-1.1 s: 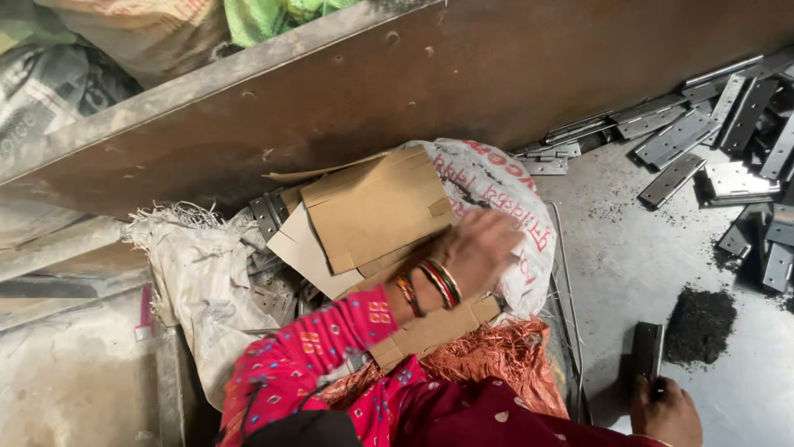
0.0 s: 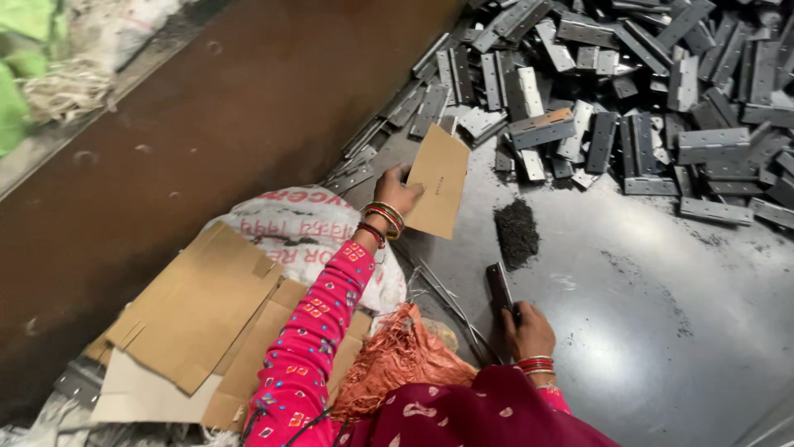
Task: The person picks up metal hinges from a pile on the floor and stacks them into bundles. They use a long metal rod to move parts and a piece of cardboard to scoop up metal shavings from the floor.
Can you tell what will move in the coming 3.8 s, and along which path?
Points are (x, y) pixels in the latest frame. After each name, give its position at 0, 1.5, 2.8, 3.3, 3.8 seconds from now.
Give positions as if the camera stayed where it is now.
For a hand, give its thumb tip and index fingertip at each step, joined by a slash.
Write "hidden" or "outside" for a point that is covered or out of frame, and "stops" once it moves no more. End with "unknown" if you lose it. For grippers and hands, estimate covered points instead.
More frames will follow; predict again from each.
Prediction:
small brown cardboard piece: (438, 181) (461, 225) (472, 231) (469, 229) (510, 195)
dark folded metal hinge: (500, 291) (527, 211) (526, 234) (505, 248) hidden
pile of black metal shavings: (516, 232) (480, 226) (483, 227) (478, 219) (522, 187)
left hand: (425, 184)/(417, 166) (449, 226)/(437, 210) (467, 235)/(459, 222) (463, 231)/(458, 219) (496, 197)/(496, 183)
right hand: (506, 310)/(517, 312) (550, 230)/(546, 221) (517, 248)/(526, 255) (502, 268)/(510, 270) unknown

